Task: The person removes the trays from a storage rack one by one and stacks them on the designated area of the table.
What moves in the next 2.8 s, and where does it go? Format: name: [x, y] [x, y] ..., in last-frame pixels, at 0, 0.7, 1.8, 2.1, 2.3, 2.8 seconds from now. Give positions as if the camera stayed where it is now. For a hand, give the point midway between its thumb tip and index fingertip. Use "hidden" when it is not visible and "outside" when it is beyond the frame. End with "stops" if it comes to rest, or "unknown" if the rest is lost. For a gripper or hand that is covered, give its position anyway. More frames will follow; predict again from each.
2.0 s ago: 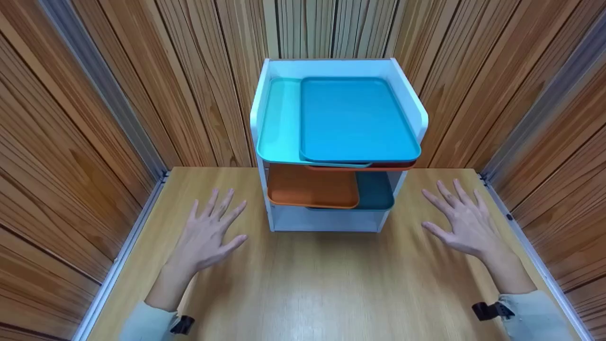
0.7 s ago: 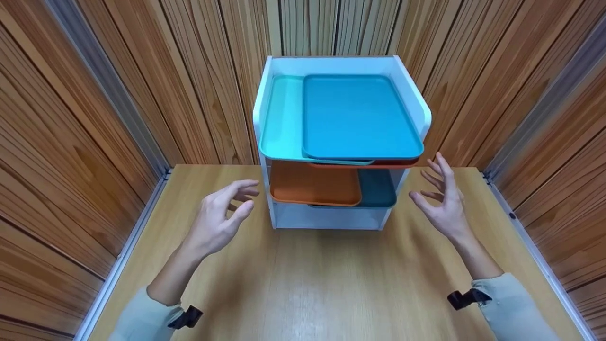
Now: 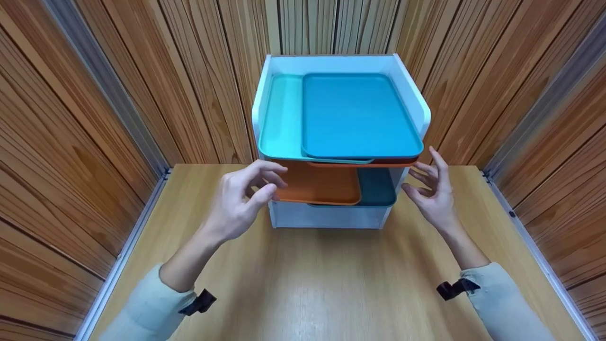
left hand: [285, 180] [292, 148] [291, 121] [290, 118] [294, 113] [304, 113]

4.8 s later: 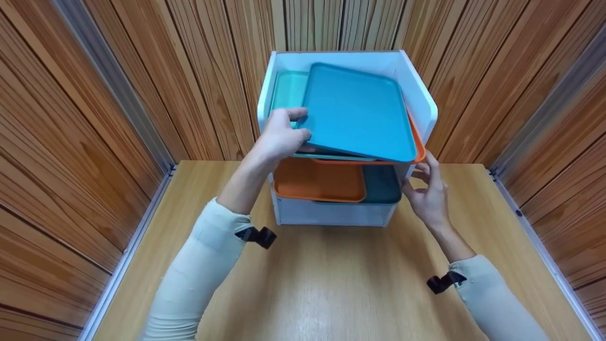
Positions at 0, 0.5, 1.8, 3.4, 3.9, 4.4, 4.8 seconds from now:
blue plastic tray: [356, 111] [351, 111] [332, 131] [320, 192] [325, 221] [332, 247] [327, 260]
left hand: [313, 121] [306, 118] [275, 133] [245, 171] [253, 184] [264, 201] [273, 211]

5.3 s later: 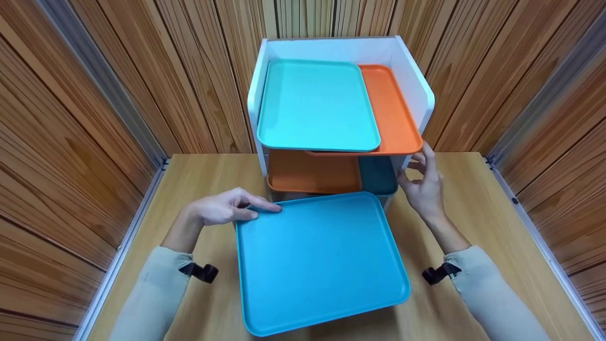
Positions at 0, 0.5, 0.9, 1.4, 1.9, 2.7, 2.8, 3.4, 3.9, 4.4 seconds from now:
blue plastic tray: [318, 260] [324, 271] [323, 276] [327, 279] [332, 276] [334, 274] stops
left hand: [274, 215] [283, 225] [288, 232] [295, 234] [297, 232] [282, 235] [282, 236] [286, 236] [288, 228] [274, 194]

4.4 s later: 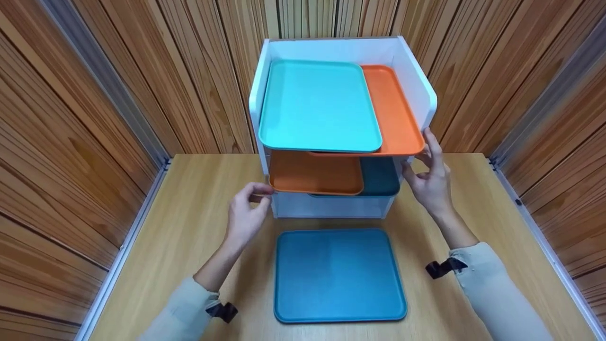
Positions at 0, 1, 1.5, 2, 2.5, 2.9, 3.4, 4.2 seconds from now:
left hand: [276, 194] [266, 144] [271, 132] [277, 128] [276, 130] [278, 129] [276, 127] [269, 129]

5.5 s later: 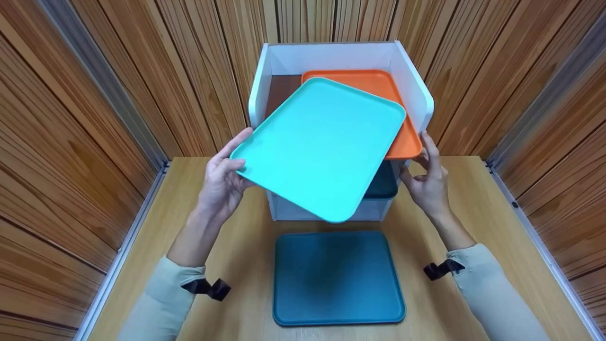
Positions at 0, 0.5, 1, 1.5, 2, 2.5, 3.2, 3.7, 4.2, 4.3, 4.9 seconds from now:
mint green plastic tray: [322, 144] [318, 159] [308, 174] [293, 184] [289, 195] [299, 211] [336, 242] [336, 260] [326, 253] [323, 253] [320, 260]
left hand: [252, 144] [244, 150] [232, 163] [220, 173] [217, 182] [225, 193] [255, 201] [266, 207] [263, 209] [262, 209] [268, 214]

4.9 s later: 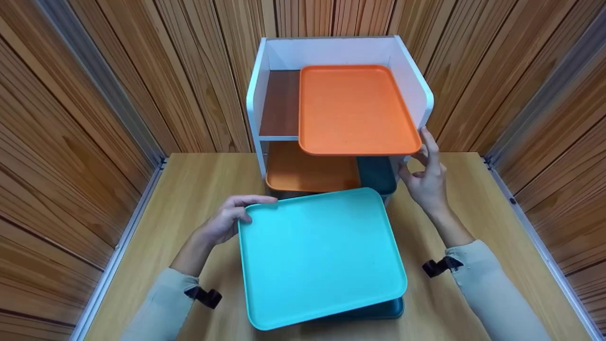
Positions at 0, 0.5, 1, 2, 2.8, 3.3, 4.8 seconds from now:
mint green plastic tray: [318, 257] [319, 262] [322, 267] [325, 267] [330, 266] [334, 268] [335, 271]
left hand: [266, 210] [272, 216] [279, 222] [286, 219] [289, 220] [291, 224] [295, 216]

